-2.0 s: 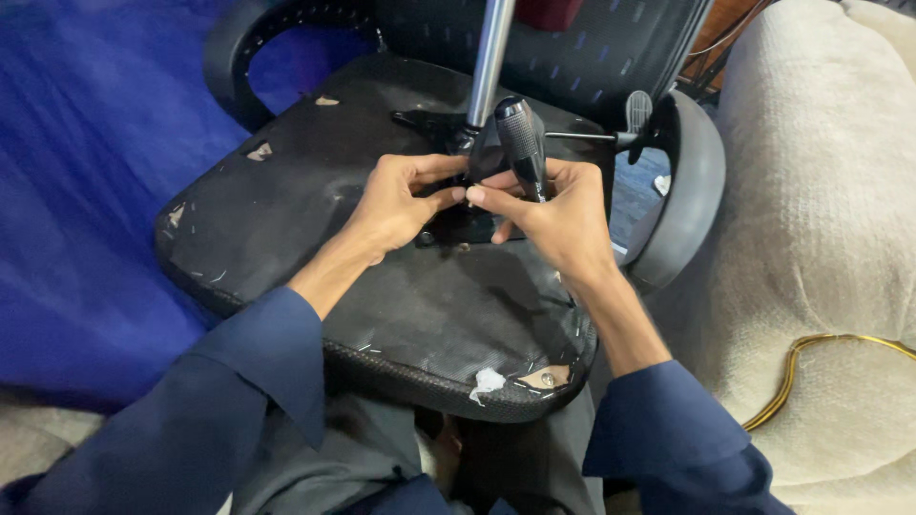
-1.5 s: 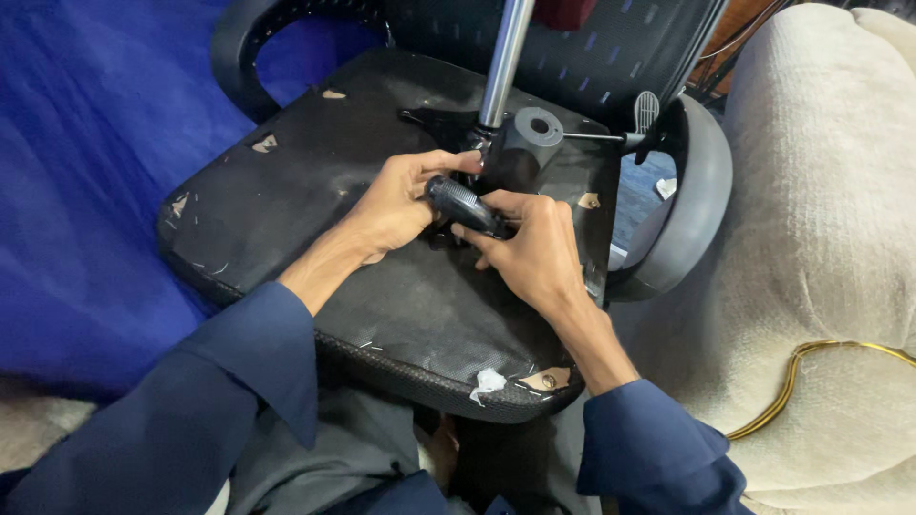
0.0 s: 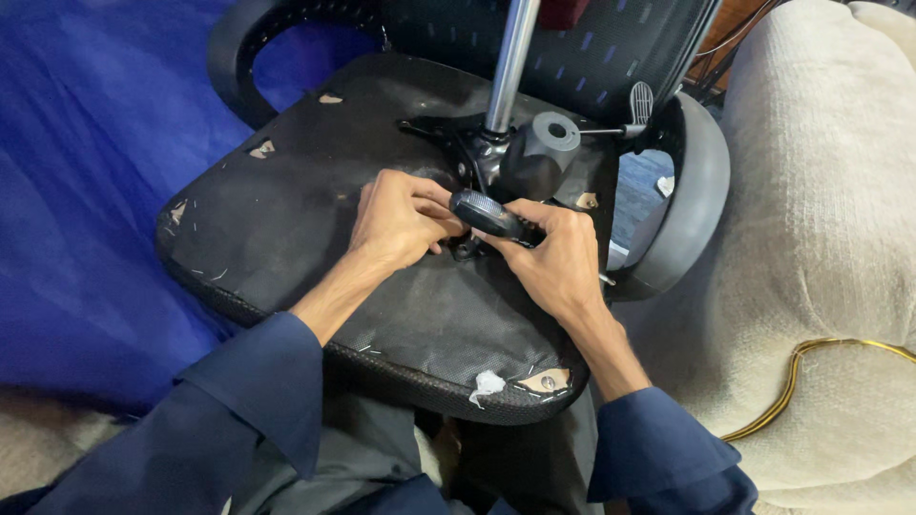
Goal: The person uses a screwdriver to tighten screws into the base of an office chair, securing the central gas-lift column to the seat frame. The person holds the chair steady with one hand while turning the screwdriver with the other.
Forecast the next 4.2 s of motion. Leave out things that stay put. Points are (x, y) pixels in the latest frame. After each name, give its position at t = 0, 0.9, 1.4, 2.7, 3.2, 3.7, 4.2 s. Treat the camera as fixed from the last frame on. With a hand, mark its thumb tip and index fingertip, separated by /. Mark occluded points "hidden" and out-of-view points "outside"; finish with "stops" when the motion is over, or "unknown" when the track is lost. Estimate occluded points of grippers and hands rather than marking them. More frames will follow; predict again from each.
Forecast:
black-handled screwdriver: (504, 225) (490, 238) (489, 241) (523, 136) (530, 136) (530, 132) (520, 133)
left hand: (460, 227)/(459, 209) (445, 225)/(468, 209) (455, 247)/(469, 223) (485, 266)/(482, 239) (468, 216)/(477, 216) (470, 245)/(473, 224) (474, 246)/(480, 224)
right hand: (484, 234)/(496, 211) (477, 245)/(482, 221) (486, 255)/(479, 228) (513, 127)/(528, 99) (505, 134)/(532, 113) (502, 132)/(536, 104) (503, 142)/(527, 97)

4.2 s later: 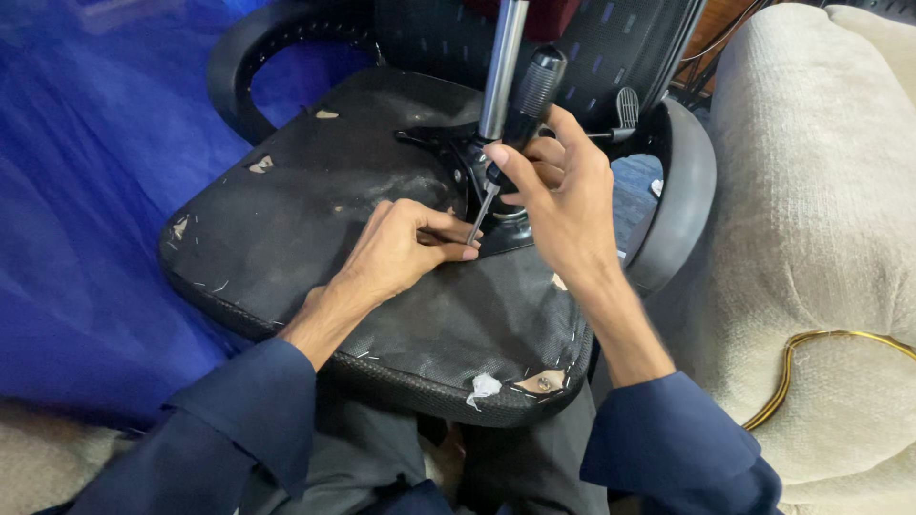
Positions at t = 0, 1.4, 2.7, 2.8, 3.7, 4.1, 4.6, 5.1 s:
black-handled screwdriver: (514, 142) (515, 142) (492, 135) (485, 130) (488, 133) (488, 133) (488, 133) (494, 129)
left hand: (471, 252)/(477, 230) (489, 205)/(499, 201) (486, 197)/(495, 194) (484, 194)/(494, 196) (491, 201)/(486, 189) (492, 208)/(480, 186) (486, 194)/(496, 191) (503, 192)/(501, 193)
right hand: (497, 150)/(520, 107) (524, 153)/(554, 98) (482, 128)/(480, 94) (474, 133)/(465, 100) (474, 146)/(494, 112) (476, 141)/(514, 91) (478, 140)/(504, 87) (483, 140)/(503, 82)

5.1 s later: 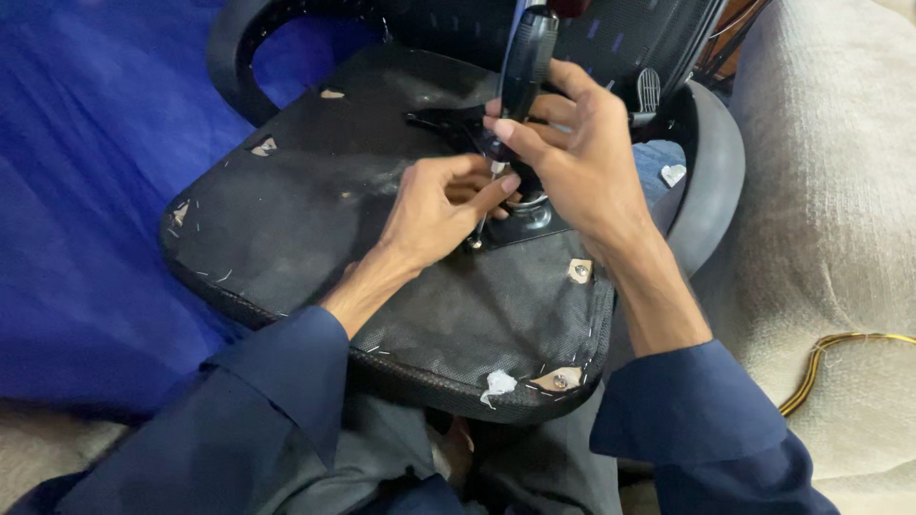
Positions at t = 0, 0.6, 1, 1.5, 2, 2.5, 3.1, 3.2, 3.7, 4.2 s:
black-handled screwdriver: (510, 114) (519, 123) (528, 124) (515, 124) (510, 124) (510, 122) (524, 125) (520, 125) (530, 130) (522, 119)
left hand: (518, 181)/(515, 183) (493, 173)/(512, 179) (500, 178)/(510, 175) (490, 170)/(507, 187) (497, 214)/(498, 196) (492, 215)/(500, 200) (491, 205)/(500, 194) (496, 213)/(502, 198) (490, 215)/(497, 205) (535, 131)/(516, 96)
right hand: (497, 126)/(520, 63) (508, 128)/(514, 68) (506, 123)/(553, 108) (506, 167)/(486, 143) (490, 172)/(513, 152) (495, 181)/(489, 164) (499, 178)/(488, 155) (497, 180)/(496, 162) (488, 180)/(489, 157) (488, 180)/(499, 176)

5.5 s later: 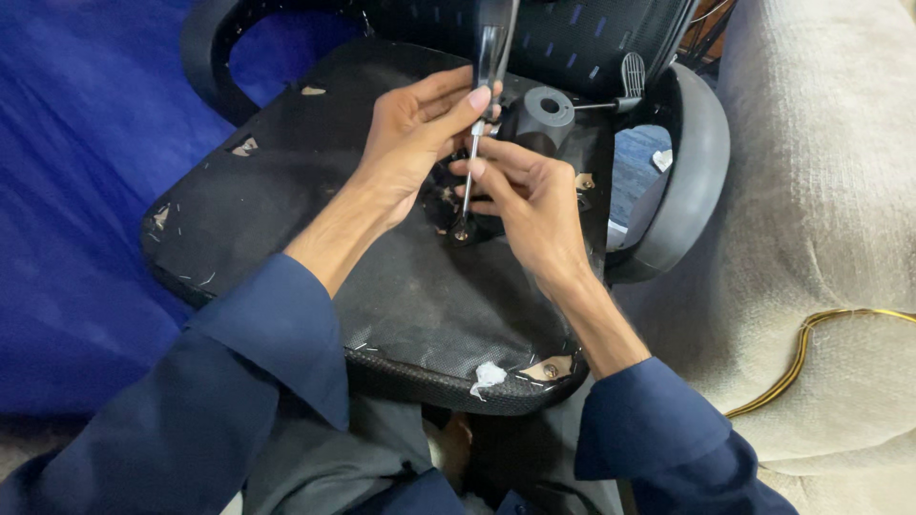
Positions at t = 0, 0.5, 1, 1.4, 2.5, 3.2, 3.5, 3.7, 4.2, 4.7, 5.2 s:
black-handled screwdriver: (481, 112) (481, 100) (482, 102) (472, 104) (475, 100) (459, 91) (552, 116) (585, 114) (611, 116) (611, 125) (608, 118)
left hand: (483, 98)/(492, 78) (479, 95)/(498, 85) (477, 86)/(504, 86) (460, 102)/(477, 92) (459, 105)/(489, 101) (457, 100)/(491, 92) (550, 151)/(550, 155) (586, 157)/(564, 119) (571, 204)/(555, 176) (586, 211)/(594, 187) (594, 204)/(598, 184)
right hand: (475, 166)/(466, 143) (468, 177)/(467, 148) (459, 184)/(462, 162) (451, 185)/(453, 161) (457, 185)/(460, 168) (467, 181)/(460, 159) (525, 174)/(525, 149) (558, 161)/(554, 135) (585, 150)/(578, 138) (626, 117)/(592, 116) (618, 112)/(594, 113)

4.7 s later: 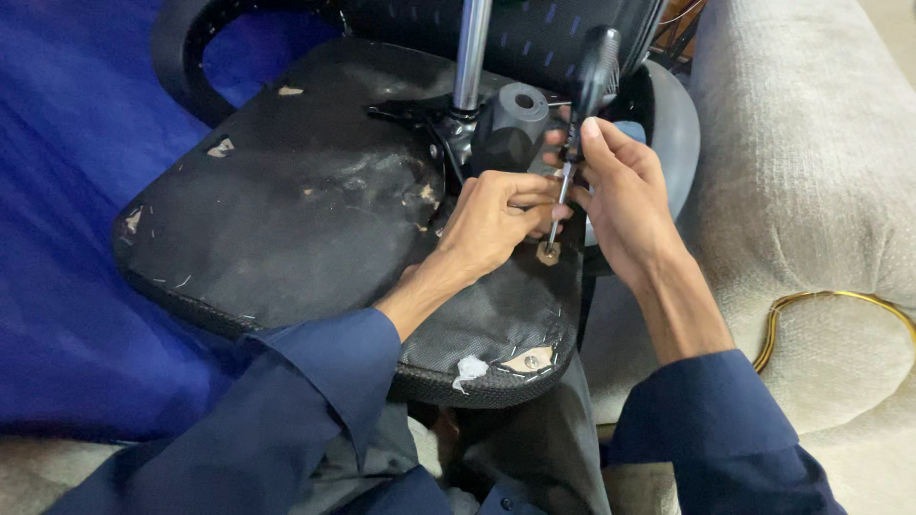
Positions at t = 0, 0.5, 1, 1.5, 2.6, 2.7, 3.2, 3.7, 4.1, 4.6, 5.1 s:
black-handled screwdriver: (577, 132) (573, 125) (575, 124) (579, 125) (575, 128) (576, 128) (567, 129) (560, 132) (574, 133) (579, 130) (592, 120)
left hand: (557, 214)/(563, 191) (564, 207)/(567, 188) (550, 256)/(568, 194) (547, 256)/(564, 201) (577, 206)/(565, 189) (570, 203)/(566, 189) (568, 191)/(566, 190) (562, 187)/(572, 190) (568, 197)/(572, 187) (564, 192)/(575, 188) (546, 255)/(576, 195)
right hand: (590, 125)/(559, 124) (582, 120)/(561, 121) (587, 116)/(563, 115) (588, 120)/(562, 109) (555, 122)/(572, 127) (559, 120)/(566, 110) (556, 125)/(560, 97) (569, 125)/(561, 92) (563, 123)/(577, 101) (575, 120)/(569, 93) (589, 111)/(584, 77)

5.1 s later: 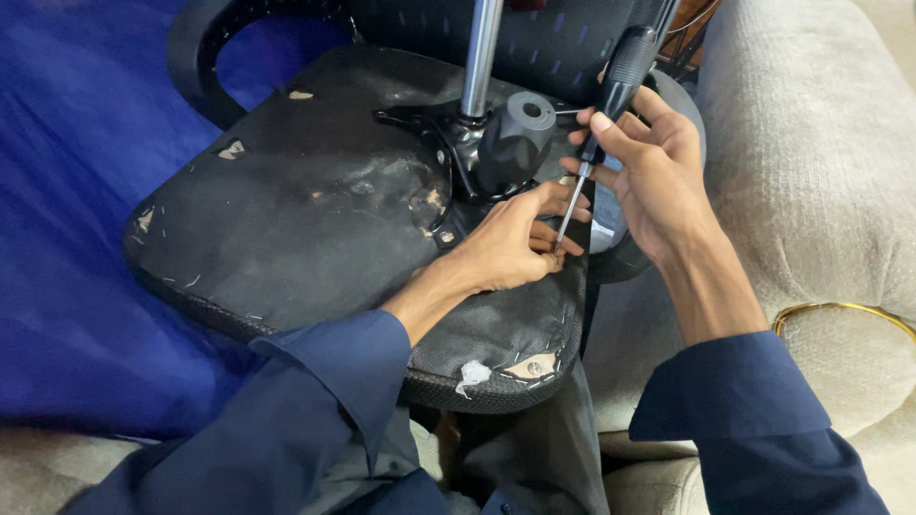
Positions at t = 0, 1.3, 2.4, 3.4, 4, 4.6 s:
left hand: (551, 262)/(582, 202) (581, 205)/(588, 196) (574, 212)/(580, 195) (586, 207)/(585, 191) (585, 217)/(580, 197) (579, 213)/(587, 193)
right hand: (597, 120)/(593, 86) (585, 140)/(590, 99) (590, 94)/(575, 66) (610, 77)/(595, 51) (616, 67)/(612, 31) (611, 70)/(621, 13)

